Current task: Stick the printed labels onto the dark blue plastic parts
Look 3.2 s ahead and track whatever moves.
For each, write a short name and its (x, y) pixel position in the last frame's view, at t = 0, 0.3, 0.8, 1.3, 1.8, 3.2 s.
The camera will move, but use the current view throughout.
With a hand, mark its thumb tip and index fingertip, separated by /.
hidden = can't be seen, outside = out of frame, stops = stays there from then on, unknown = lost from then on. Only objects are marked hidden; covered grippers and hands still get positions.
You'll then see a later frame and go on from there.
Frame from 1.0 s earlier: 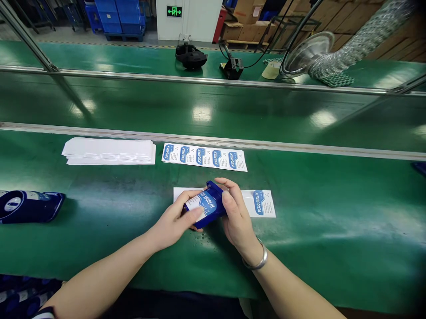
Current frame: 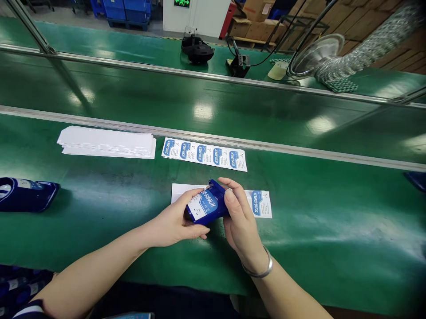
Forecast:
dark blue plastic part with label: (208, 205) (209, 207) (198, 220) (201, 214) (198, 221) (194, 215)
left hand: (210, 228)/(208, 190) (203, 203)/(206, 189) (198, 196)/(202, 200) (210, 222)/(207, 199) (196, 196)/(201, 201) (209, 215)/(205, 204)
right hand: (226, 190)/(219, 182) (227, 198)/(221, 181) (218, 233)/(211, 195) (217, 212)/(215, 187) (218, 233)/(211, 195) (204, 200)/(196, 188)

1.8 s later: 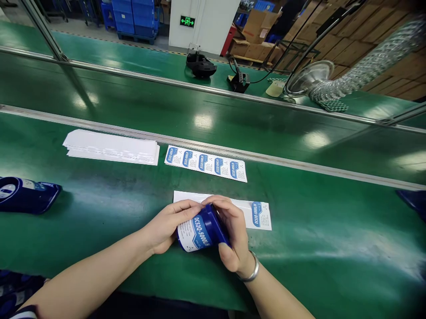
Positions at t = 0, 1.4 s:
left hand: (199, 204)/(204, 210) (212, 224)/(208, 212)
right hand: (222, 243)/(215, 204) (208, 208)/(199, 196)

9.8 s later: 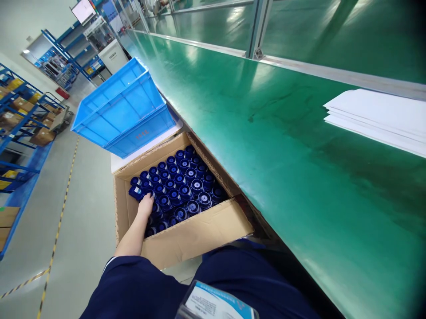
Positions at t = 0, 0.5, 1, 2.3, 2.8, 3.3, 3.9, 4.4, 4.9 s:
left hand: (158, 201)/(156, 196) (136, 165)/(135, 163) unknown

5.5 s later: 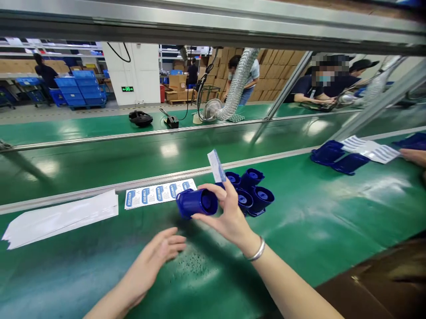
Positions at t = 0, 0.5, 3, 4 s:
dark blue plastic part: (197, 203) (152, 243) (115, 227) (171, 240)
blue and white printed label: (216, 167) (190, 210) (188, 193) (172, 238)
left hand: (163, 236)/(175, 229) (147, 224)/(155, 220) (142, 236)/(135, 215) (151, 235)/(144, 219)
right hand: (194, 215)/(217, 180) (195, 205)/(201, 206) (196, 193)/(186, 189) (161, 236)/(171, 231)

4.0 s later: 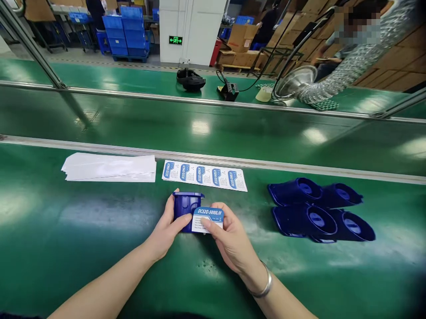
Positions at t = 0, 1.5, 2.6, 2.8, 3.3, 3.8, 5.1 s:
left hand: (189, 211)/(178, 190) (189, 213)/(178, 192) (190, 211)/(181, 193) (190, 212)/(180, 193) (197, 220)/(180, 193) (199, 222)/(179, 192) (197, 218)/(180, 193)

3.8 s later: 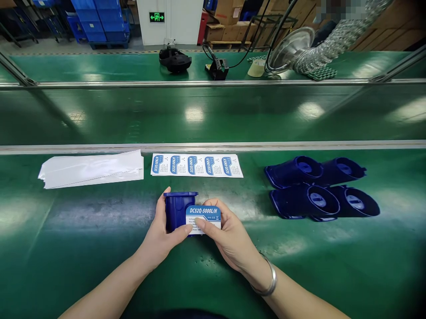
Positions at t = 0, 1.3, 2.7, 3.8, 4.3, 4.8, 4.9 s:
dark blue plastic part: (180, 212) (180, 212) (178, 211) (192, 232) (200, 238) (200, 229) (199, 229)
blue and white printed label: (203, 220) (202, 220) (196, 220) (186, 238) (197, 241) (196, 230) (196, 230)
left hand: (190, 220)/(169, 189) (188, 216)/(170, 189) (184, 219)/(179, 199) (178, 212)/(206, 226) (188, 218)/(212, 236) (207, 257)/(200, 215) (207, 256)/(200, 213)
right hand: (199, 218)/(205, 216) (196, 218)/(202, 215) (213, 209)/(223, 227) (227, 202)/(209, 185) (219, 214)/(203, 199) (213, 206)/(211, 195) (215, 209)/(211, 195)

